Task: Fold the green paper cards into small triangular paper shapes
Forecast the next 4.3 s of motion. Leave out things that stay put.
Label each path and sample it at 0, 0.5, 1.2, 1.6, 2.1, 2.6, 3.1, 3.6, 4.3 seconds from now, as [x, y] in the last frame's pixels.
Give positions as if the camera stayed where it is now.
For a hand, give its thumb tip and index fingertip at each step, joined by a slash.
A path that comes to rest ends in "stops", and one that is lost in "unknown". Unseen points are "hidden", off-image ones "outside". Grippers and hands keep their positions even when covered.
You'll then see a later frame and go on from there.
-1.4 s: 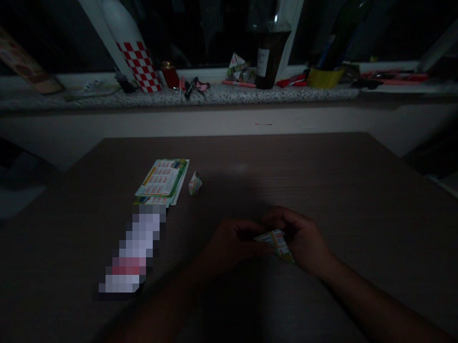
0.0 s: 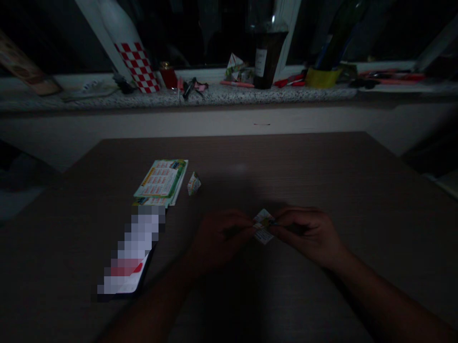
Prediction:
folded green printed paper card: [264, 227] [265, 228] [264, 238] [261, 240] [259, 236] [261, 231] [263, 232] [263, 227] [259, 223]
left hand: [256, 231]/[259, 231] [258, 227]/[260, 230] [260, 232]/[260, 237] [258, 230]/[259, 230] [253, 226]/[256, 228] [253, 225]/[251, 225] [261, 236]/[257, 231] stops
right hand: [271, 230]/[271, 234] [268, 230]/[266, 217] [265, 229]/[262, 227] [263, 234]/[260, 231] [266, 231]/[268, 230] [267, 224]/[268, 221] [264, 224]/[263, 221] stops

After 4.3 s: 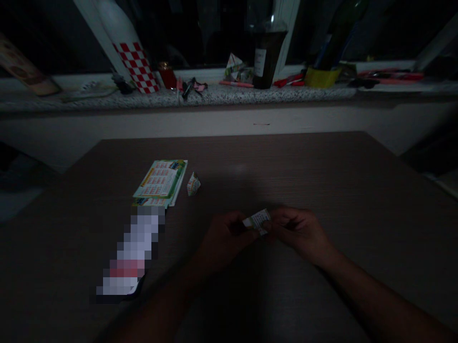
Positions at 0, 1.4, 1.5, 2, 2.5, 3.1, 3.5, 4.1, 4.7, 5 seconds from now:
folded green printed paper card: [258, 223] [257, 229] [259, 229] [257, 238] [257, 230] [260, 226] [260, 231] [257, 234] [262, 227] [261, 228]
left hand: [261, 234]/[254, 231] [257, 228]/[254, 221] [256, 227]/[254, 226] [256, 229]/[258, 232] [249, 224]/[251, 224] [250, 231]/[252, 229] [255, 238]/[258, 240] [240, 235]/[244, 236] [254, 231]/[256, 233] [253, 234]/[257, 230]
right hand: [263, 225]/[263, 224] [262, 231]/[262, 236] [263, 229]/[261, 232] [263, 233]/[260, 233] [270, 227]/[269, 224] [273, 233]/[269, 230] [270, 240]/[261, 242] [273, 241]/[268, 242] [272, 233]/[267, 226] [274, 235]/[271, 234]

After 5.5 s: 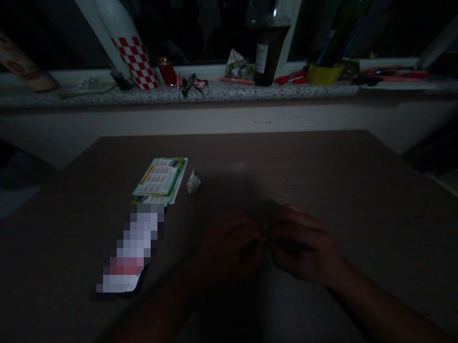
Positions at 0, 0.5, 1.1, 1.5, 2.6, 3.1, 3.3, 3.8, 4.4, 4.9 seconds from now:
folded green printed paper card: [264, 237] [263, 238] [266, 230] [268, 225] [265, 232] [266, 236] [266, 235] [268, 232] [269, 231] [272, 232]
left hand: [258, 245]/[262, 246] [248, 236]/[251, 238] [265, 244]/[269, 244] [256, 232]/[260, 234] [257, 227]/[256, 228] [260, 239]/[263, 240] [264, 244]/[269, 244] [255, 231]/[258, 232] [262, 238]/[263, 237] [257, 237]/[262, 236]
right hand: [272, 244]/[271, 245] [281, 235]/[284, 240] [274, 243]/[276, 245] [278, 231]/[280, 234] [273, 227]/[271, 223] [273, 239]/[271, 240] [273, 242]/[271, 244] [283, 232]/[284, 233] [276, 234]/[279, 235] [278, 236]/[275, 232]

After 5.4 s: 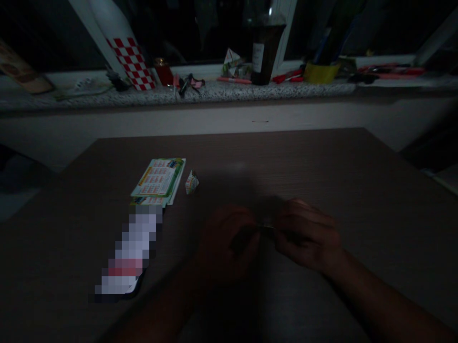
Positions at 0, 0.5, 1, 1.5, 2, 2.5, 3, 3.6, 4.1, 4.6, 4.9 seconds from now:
folded green printed paper card: [268, 227] [264, 233] [262, 237] [253, 231] [249, 234] [249, 227] [247, 221] [249, 218] stops
left hand: [254, 236]/[258, 227] [261, 246]/[264, 246] [244, 238]/[249, 236] [244, 217]/[243, 217] [239, 230]/[243, 225] [242, 233]/[242, 233] [239, 223]/[238, 224] [241, 217]/[239, 215] stops
right hand: [276, 232]/[276, 234] [267, 247]/[268, 252] [277, 240]/[276, 247] [269, 227]/[265, 214] [264, 233]/[256, 225] [260, 235]/[254, 230] [260, 226]/[256, 224] [259, 216]/[258, 220] [260, 214]/[259, 217] [255, 208]/[261, 217] [254, 207]/[261, 216]

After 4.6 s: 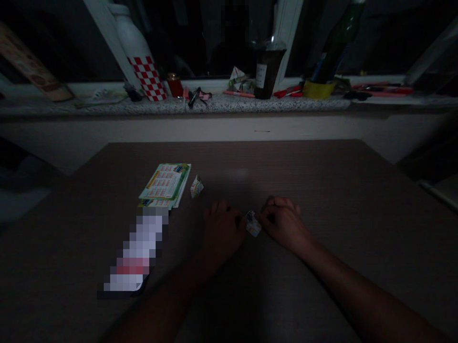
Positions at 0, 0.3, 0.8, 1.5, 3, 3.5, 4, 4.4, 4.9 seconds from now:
folded green printed paper card: [253, 224] [253, 224] [254, 223] [255, 223] [252, 225] [251, 224] [253, 226] [264, 229] [266, 231]
left hand: [244, 219]/[241, 220] [244, 218]/[240, 220] [245, 218]/[240, 220] [246, 218]/[241, 221] [243, 220]/[238, 222] [238, 220]/[237, 221] [245, 221]/[244, 218] [256, 229]/[255, 237] [255, 228]/[253, 235]
right hand: [256, 214]/[262, 222] [256, 212]/[262, 221] [253, 217]/[263, 223] [266, 218]/[270, 223] [253, 219]/[248, 214] [253, 219]/[249, 214] [254, 219]/[254, 214] [258, 228]/[261, 219] [261, 229]/[263, 215]

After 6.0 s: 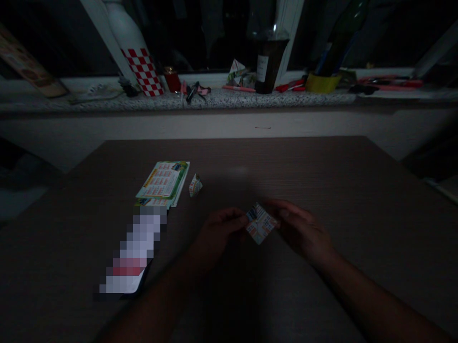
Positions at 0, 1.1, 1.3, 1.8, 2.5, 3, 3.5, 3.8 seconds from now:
folded green printed paper card: [260, 224] [252, 231] [253, 229] [251, 221] stops
left hand: [251, 220]/[250, 225] [245, 237]/[253, 235] [245, 236]/[253, 234] [245, 230]/[247, 231] [242, 222]/[239, 222] stops
right hand: [277, 214]/[265, 204] [263, 239]/[256, 233] [261, 237]/[255, 230] [263, 230]/[257, 229] [260, 222]/[261, 226] [259, 222]/[255, 217] [258, 227]/[250, 217] [256, 226]/[249, 218]

